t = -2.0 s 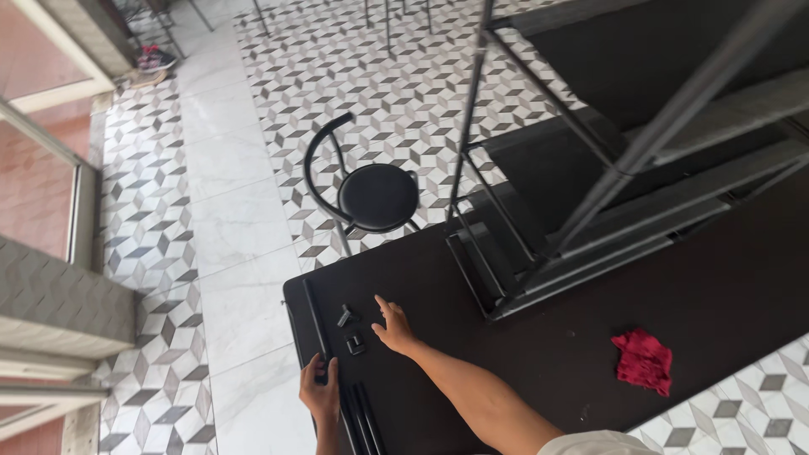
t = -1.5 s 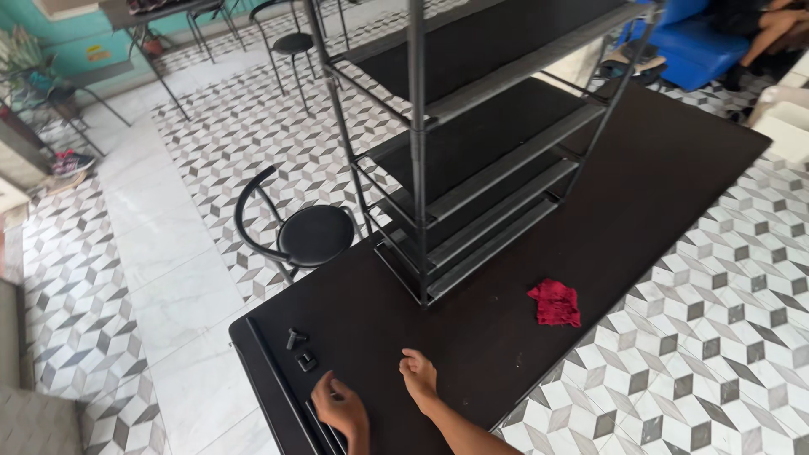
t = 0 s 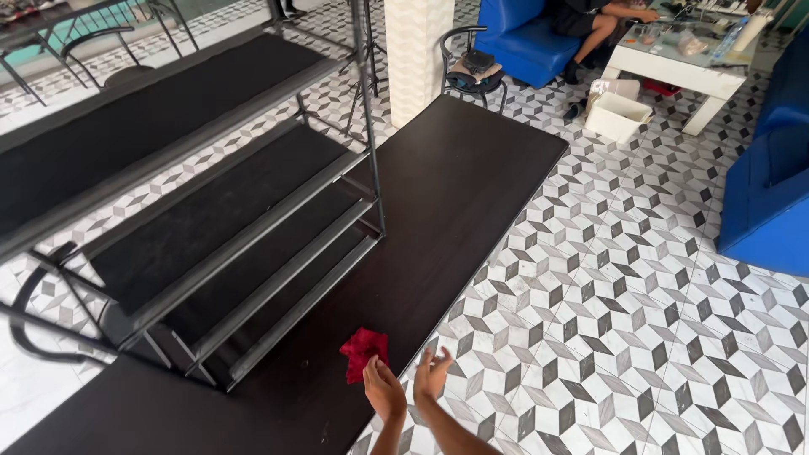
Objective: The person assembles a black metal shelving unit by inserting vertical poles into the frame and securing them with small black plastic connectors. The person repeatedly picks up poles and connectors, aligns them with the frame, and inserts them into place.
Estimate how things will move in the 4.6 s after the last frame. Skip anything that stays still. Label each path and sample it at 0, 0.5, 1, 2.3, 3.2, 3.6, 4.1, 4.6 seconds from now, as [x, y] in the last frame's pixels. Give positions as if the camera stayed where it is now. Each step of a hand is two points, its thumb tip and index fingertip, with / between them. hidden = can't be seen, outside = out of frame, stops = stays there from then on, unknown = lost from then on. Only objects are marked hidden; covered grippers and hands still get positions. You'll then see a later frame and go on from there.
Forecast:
left hand: [378, 361]/[376, 355] [400, 309]/[397, 301] [402, 214]/[397, 205] outside outside outside outside outside
right hand: [427, 346]/[443, 344] [456, 298]/[458, 298] [445, 215]/[445, 215] outside outside outside outside outside

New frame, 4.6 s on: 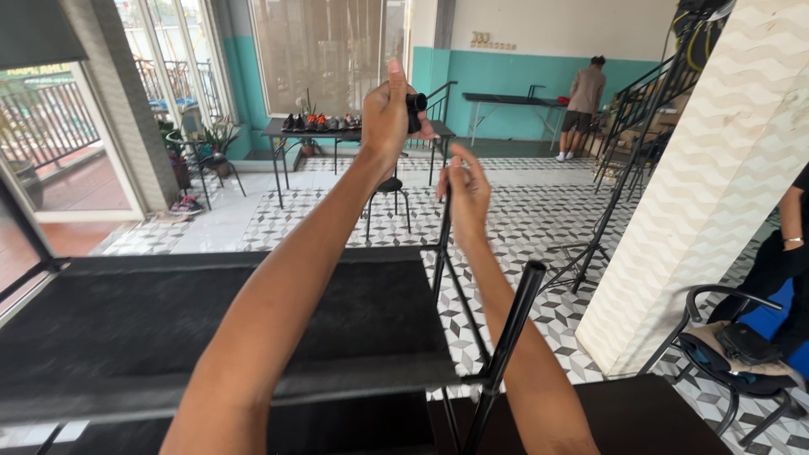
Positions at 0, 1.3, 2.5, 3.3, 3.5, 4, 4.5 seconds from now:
small black plastic connector: [415, 107] outside outside outside outside outside outside
left hand: [396, 64]/[418, 102] outside outside outside outside outside outside
right hand: [454, 161]/[451, 147] outside outside outside outside outside outside

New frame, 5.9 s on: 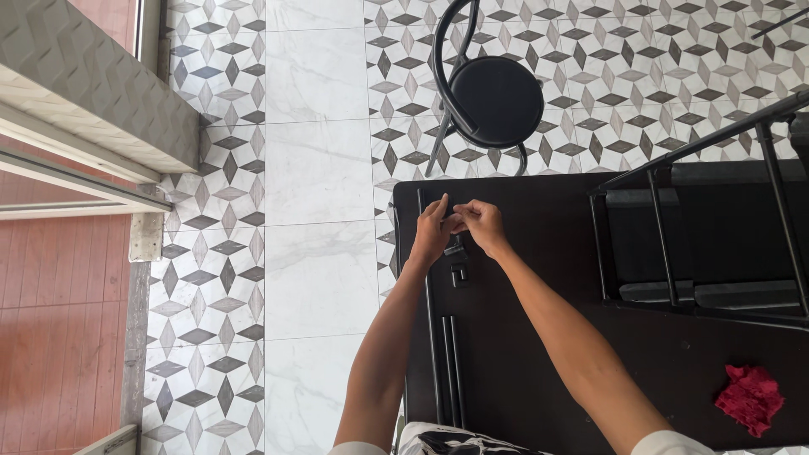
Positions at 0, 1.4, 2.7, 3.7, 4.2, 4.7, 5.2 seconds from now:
small black plastic connector: [453, 219] [434, 230] [434, 230] [434, 230] hidden hidden hidden
left hand: [455, 216]/[447, 193] [446, 239]/[441, 218] outside outside outside outside outside
right hand: [456, 209]/[454, 211] [494, 248]/[498, 237] outside outside outside outside outside

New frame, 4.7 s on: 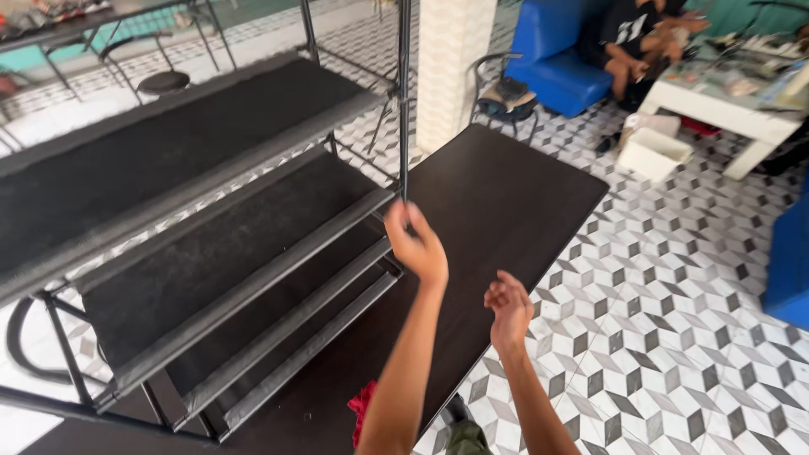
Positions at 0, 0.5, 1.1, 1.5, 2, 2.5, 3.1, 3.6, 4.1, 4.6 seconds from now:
short black metal pole: [404, 38] [404, 38] [399, 18] [398, 29] [394, 24] [395, 22] [403, 15] [403, 19] [403, 13] [405, 11]
left hand: [413, 210]/[402, 204] [409, 106]/[405, 118] [394, 106]/[392, 103] [398, 100]/[388, 85] [393, 91]/[396, 92] [392, 97]/[392, 99] [396, 97]/[395, 98] [401, 95]/[398, 93] stops
right hand: [513, 283]/[500, 277] [485, 152]/[470, 149] [391, 30]/[376, 32] [388, 40]/[379, 50] [386, 29]/[382, 57] [393, 29]/[386, 60] [386, 25]/[398, 50] [382, 27]/[398, 50] [382, 24]/[403, 47] [388, 28]/[410, 44]

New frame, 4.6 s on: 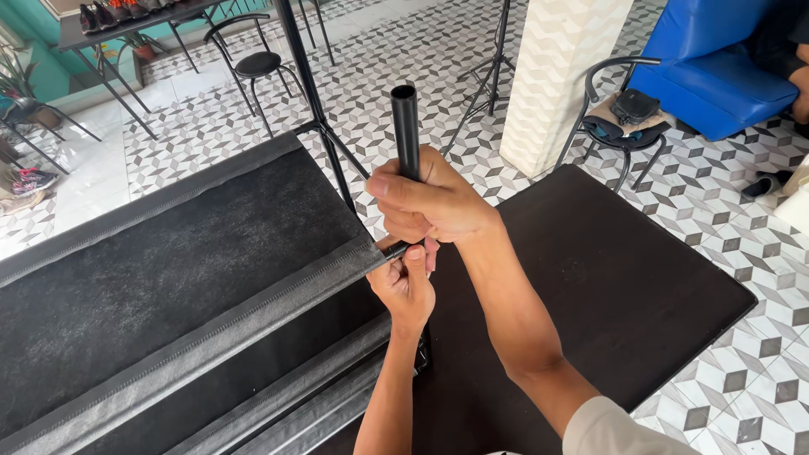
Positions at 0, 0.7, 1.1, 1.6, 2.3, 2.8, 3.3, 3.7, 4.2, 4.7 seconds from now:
short black metal pole: [408, 158] [408, 153] [402, 155] [479, 91] [455, 390] outside outside outside outside outside
left hand: [416, 247]/[414, 237] [414, 244]/[406, 236] [413, 246]/[407, 238] [415, 261]/[403, 239] [423, 349]/[405, 324] outside outside outside outside outside
right hand: [378, 181]/[419, 206] [410, 182]/[409, 211] [395, 178]/[401, 206] [454, 82]/[453, 144] [454, 323]/[432, 348] outside outside outside outside outside

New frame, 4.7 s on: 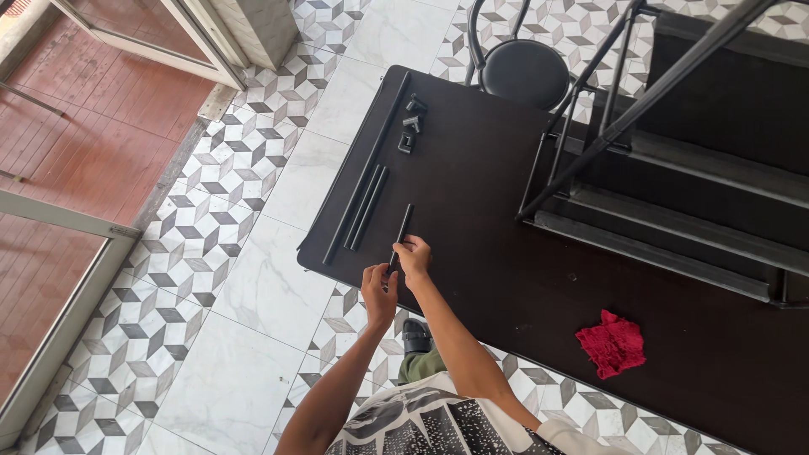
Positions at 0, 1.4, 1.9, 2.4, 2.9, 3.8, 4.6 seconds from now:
short black metal pole: [399, 238] [374, 211] [370, 203] [371, 201] [371, 201] hidden hidden
left hand: [394, 272]/[388, 264] [346, 233]/[345, 221] [348, 230]/[349, 217] [354, 218]/[352, 204] [456, 154]/[460, 139] outside outside
right hand: [396, 244]/[402, 237] [376, 221]/[389, 216] [375, 219]/[385, 217] [394, 219]/[394, 221] [505, 217]/[501, 208] [709, 2]/outside [686, 0]/outside

